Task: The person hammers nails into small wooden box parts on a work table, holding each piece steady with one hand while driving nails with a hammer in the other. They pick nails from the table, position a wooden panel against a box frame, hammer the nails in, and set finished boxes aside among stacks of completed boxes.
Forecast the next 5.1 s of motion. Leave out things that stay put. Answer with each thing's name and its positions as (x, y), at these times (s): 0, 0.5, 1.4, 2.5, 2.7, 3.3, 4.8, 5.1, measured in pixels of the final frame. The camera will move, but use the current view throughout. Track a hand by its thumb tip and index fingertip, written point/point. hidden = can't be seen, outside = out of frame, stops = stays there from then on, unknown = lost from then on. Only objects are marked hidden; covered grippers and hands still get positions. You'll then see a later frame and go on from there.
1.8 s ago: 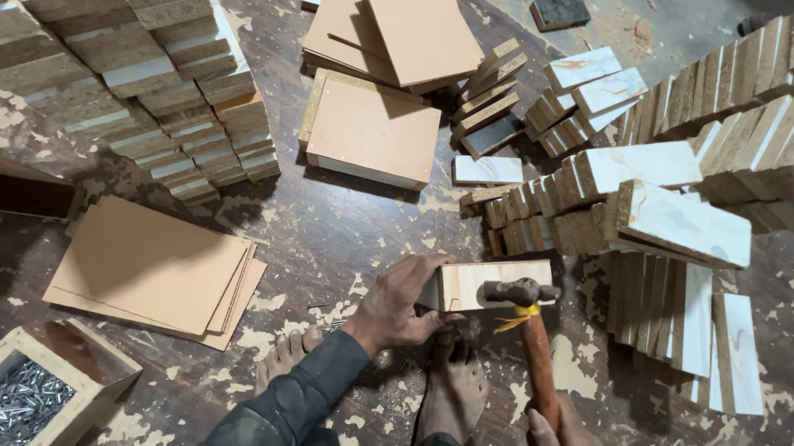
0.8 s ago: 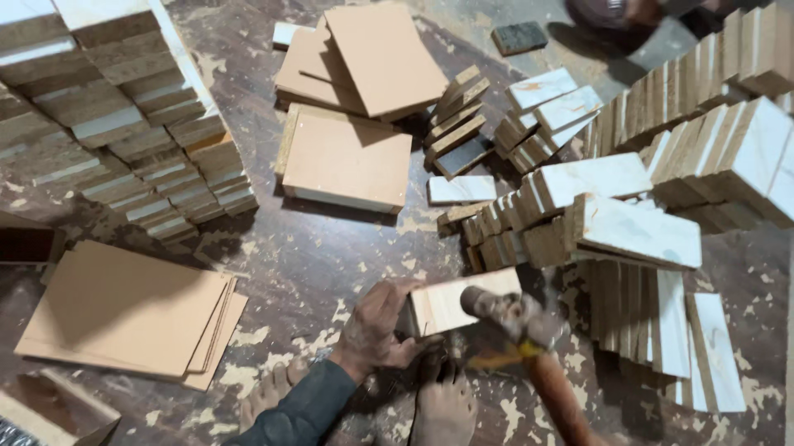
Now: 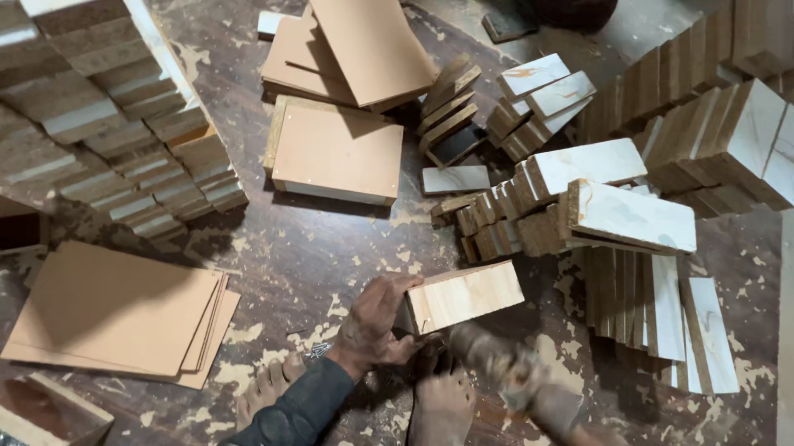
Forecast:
wooden-handled hammer with yellow tape: (533, 394) (497, 362) (558, 312) (508, 363) (557, 366) (497, 372) (438, 322) (456, 315)
open wooden box frame with back panel: (464, 299) (469, 302) (468, 307) (481, 320) (471, 311) (481, 318) (431, 258) (432, 260)
left hand: (425, 327)/(418, 278) (438, 343)/(425, 280) (445, 345)/(425, 287) (439, 345)/(433, 297) (434, 347)/(424, 295) (428, 342)/(429, 297) (398, 292)/(386, 246) (403, 297)/(384, 247)
right hand: (489, 382)/(497, 366) (486, 378)/(492, 361) (641, 407)/(631, 395) (493, 380)/(496, 372) (479, 364)/(483, 354) (460, 387)/(463, 370) (504, 396)/(515, 388) (520, 397)/(524, 386)

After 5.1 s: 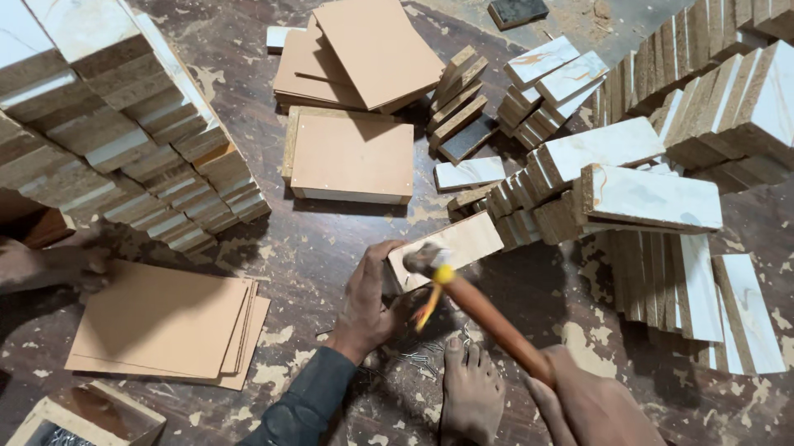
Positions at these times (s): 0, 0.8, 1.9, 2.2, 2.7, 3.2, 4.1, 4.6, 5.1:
wooden-handled hammer with yellow tape: (475, 305) (475, 300) (506, 252) (529, 224) (476, 305) (497, 288) (508, 291) (508, 296) (543, 372)
left hand: (422, 291)/(400, 243) (432, 291)/(412, 246) (429, 285)/(405, 238) (419, 287)/(404, 236) (441, 292)/(409, 235) (423, 286)/(410, 234) (431, 285)/(412, 232) (437, 284)/(416, 234) (418, 315)/(370, 236)
right hand: (544, 381)/(548, 371) (533, 372)/(543, 358) (572, 329)/(575, 341) (583, 309)/(578, 323) (539, 363)/(544, 356) (540, 358)/(545, 342) (543, 361)/(553, 343) (544, 366)/(550, 352) (538, 408)/(538, 414)

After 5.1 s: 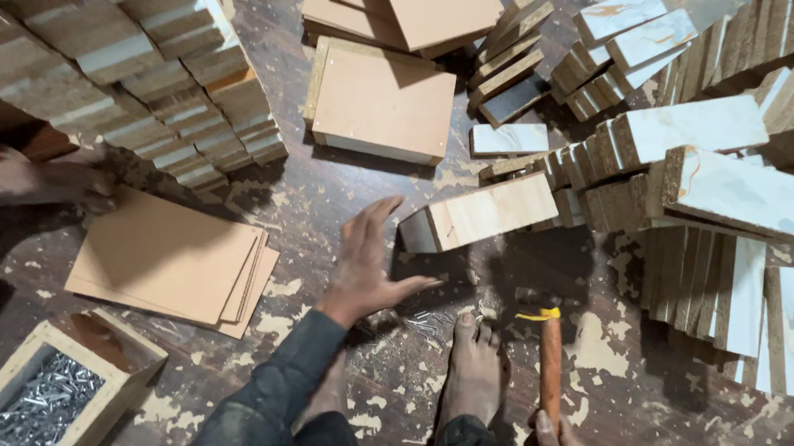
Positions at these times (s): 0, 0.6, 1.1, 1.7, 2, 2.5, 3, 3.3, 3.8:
wooden-handled hammer with yellow tape: (551, 359) (526, 341) (619, 319) (525, 273) (523, 273) (593, 268) (546, 277) (557, 285) (636, 282)
open wooden box frame with back panel: (481, 214) (481, 214) (481, 214) (481, 214) (481, 214) (481, 214) (481, 214) (498, 221) (502, 220)
small steel nail: hidden hidden (408, 261) (456, 227) (453, 228) (456, 232) (465, 235) stops
left hand: (434, 288)/(394, 197) (354, 308)/(360, 296) (395, 273)/(400, 259) (431, 231)/(437, 217) (436, 234)/(439, 221) (440, 233)/(442, 226) (465, 263)/(433, 180) (459, 264)/(436, 196) (462, 260)/(439, 191)
right hand: (540, 395)/(537, 399) (509, 396)/(511, 390) (581, 394)/(587, 387) (566, 363)/(571, 348) (562, 358)/(571, 355) (603, 358)/(602, 352) (562, 359)/(567, 357) (573, 368)/(574, 369) (601, 381)/(586, 365)

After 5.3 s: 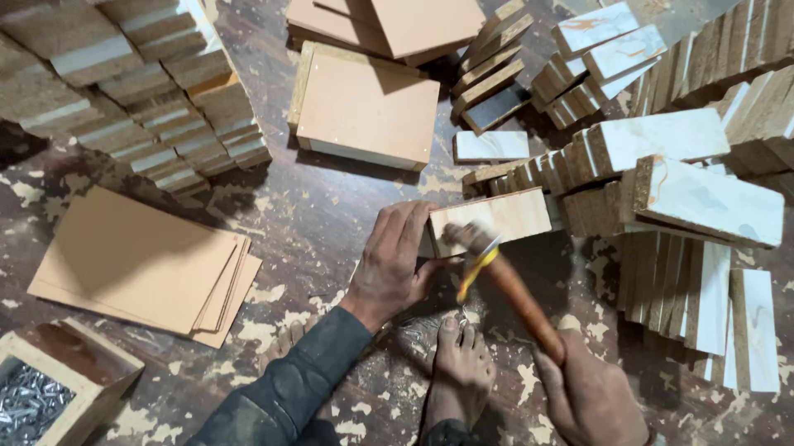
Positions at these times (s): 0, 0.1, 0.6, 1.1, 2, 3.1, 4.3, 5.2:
wooden-handled hammer with yellow tape: (509, 285) (535, 283) (543, 288) (599, 291) (644, 317) (584, 262) (548, 344) (548, 344)
open wooden box frame with back panel: (489, 223) (489, 226) (490, 230) (489, 228) (496, 223) (497, 220) (408, 231) (458, 221)
left hand: (433, 266)/(428, 199) (443, 262)/(429, 199) (435, 265)/(428, 201) (438, 266)/(431, 202) (447, 266)/(437, 201) (455, 257)/(447, 196) (309, 258)/(317, 256) (368, 313)/(387, 299)
right hand: (541, 358)/(554, 350) (554, 367)/(562, 357) (562, 368)/(560, 356) (571, 369)/(578, 325) (577, 367)/(572, 362) (602, 340)/(603, 319) (507, 366)/(541, 323) (431, 271)/(493, 239)

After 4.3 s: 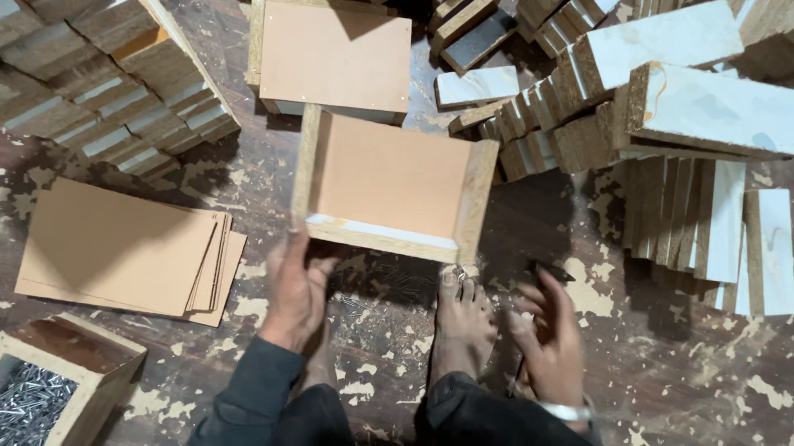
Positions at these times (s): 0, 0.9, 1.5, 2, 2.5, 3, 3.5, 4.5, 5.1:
wooden-handled hammer with yellow tape: (542, 287) (542, 287) (543, 318) (597, 307) (532, 279) (556, 283) (549, 263) (547, 283) (605, 279)
open wooden box frame with back panel: (395, 186) (437, 165) (461, 162) (461, 162) (461, 162) (461, 162) (461, 162) (455, 165) (463, 168)
small steel nail: hidden hidden (381, 259) (489, 233) (477, 224) (479, 226) (472, 226) (463, 223) (463, 223)
left hand: (296, 226)/(307, 224) (368, 276)/(386, 259) (382, 269)/(383, 250) (465, 229)/(467, 217) (446, 219)/(455, 213) (463, 222)/(459, 218) (453, 224)/(453, 215) (458, 133)/(439, 155) (462, 136)/(438, 170)
right hand: (510, 313)/(543, 267) (420, 225)/(481, 183) (506, 344)/(553, 328) (595, 387)/(592, 353) (573, 387)/(571, 353) (575, 375)/(570, 355) (582, 363)/(564, 356) (578, 375)/(573, 354) (620, 373)/(600, 371)

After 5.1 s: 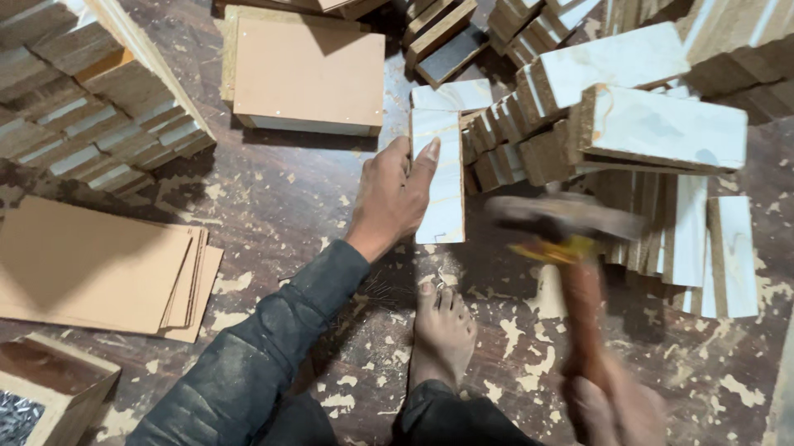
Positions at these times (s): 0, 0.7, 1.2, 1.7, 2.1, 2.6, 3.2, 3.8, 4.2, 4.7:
wooden-handled hammer with yellow tape: (578, 282) (513, 281) (586, 265) (683, 319) (674, 299) (660, 310) (507, 280) (593, 272) (518, 324) (448, 343)
open wooden box frame with back panel: (434, 177) (413, 174) (418, 174) (423, 171) (422, 170) (426, 170) (438, 170) (447, 177) (396, 176) (411, 194)
left hand: (434, 146)/(412, 179) (420, 144)/(417, 152) (421, 133)/(419, 141) (428, 140)/(414, 171) (429, 140)/(416, 167) (434, 140)/(425, 162) (450, 142)/(437, 166) (462, 149)/(452, 173) (409, 144)/(418, 164) (437, 202)/(448, 193)
right hand: (593, 374)/(575, 372) (549, 363)/(544, 351) (591, 371)/(577, 372) (593, 360)/(587, 348) (605, 348)/(595, 353) (580, 358)/(578, 356) (560, 360)/(563, 347) (606, 342)/(608, 339) (505, 355)/(518, 349) (434, 262)/(455, 230)

